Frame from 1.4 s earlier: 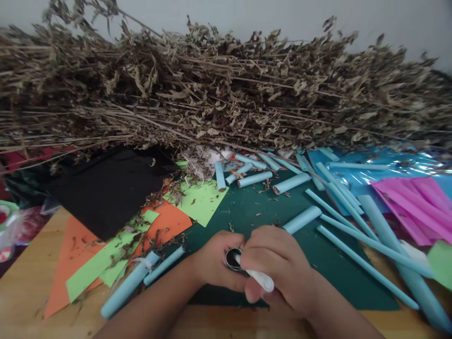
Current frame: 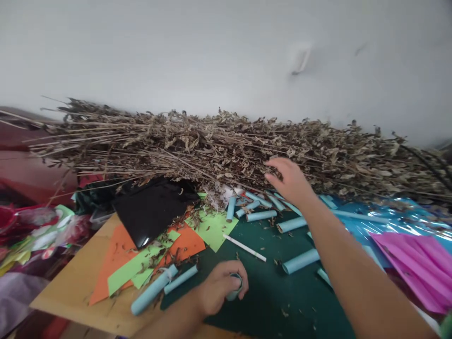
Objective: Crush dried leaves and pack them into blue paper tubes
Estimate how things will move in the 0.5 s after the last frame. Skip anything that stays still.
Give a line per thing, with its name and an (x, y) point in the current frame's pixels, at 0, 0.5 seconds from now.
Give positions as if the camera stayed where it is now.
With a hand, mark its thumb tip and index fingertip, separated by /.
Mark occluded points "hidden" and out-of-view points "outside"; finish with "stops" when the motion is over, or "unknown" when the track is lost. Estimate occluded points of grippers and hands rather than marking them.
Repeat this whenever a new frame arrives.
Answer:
blue paper tube: (234, 286) (220, 267)
left hand: (243, 281)/(245, 292) (228, 263)/(229, 271)
right hand: (267, 176)/(264, 166) (241, 141)/(240, 137)

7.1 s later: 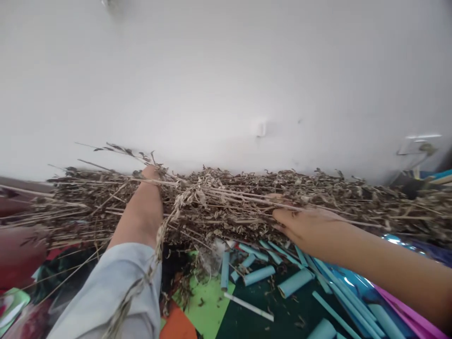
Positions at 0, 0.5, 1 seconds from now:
long dried leafy stem: (205, 188) (202, 159) (200, 133)

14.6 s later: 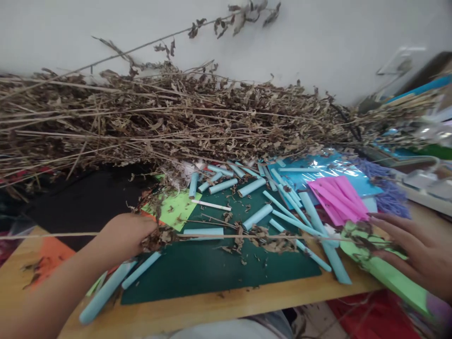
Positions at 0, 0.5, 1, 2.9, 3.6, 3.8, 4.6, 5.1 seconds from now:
long dried leafy stem: (208, 236) (201, 234) (195, 234) (199, 239) (219, 240) (227, 238) (241, 237) (229, 233)
right hand: (375, 251)/(367, 222) (388, 254)/(381, 250) (313, 262)/(304, 239) unknown

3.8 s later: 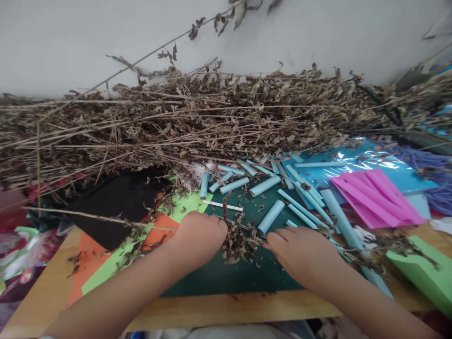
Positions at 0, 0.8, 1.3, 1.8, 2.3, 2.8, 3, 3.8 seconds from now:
long dried leafy stem: (237, 240) (252, 238) (239, 235) (260, 246) (243, 236) (237, 235) (238, 242) (244, 244)
left hand: (210, 233)/(212, 238) (237, 229)/(236, 235) (210, 227)/(216, 232) (241, 235)/(240, 240) (217, 227)/(221, 234) (205, 225)/(211, 233) (206, 229)/(212, 236) (211, 234)/(218, 240)
right hand: (269, 242)/(276, 252) (268, 240)/(267, 244) (287, 245)/(296, 247) (284, 250)/(283, 255) (357, 279)/(336, 232) (333, 243)/(333, 251) (326, 244)/(319, 250) (289, 253)/(292, 261)

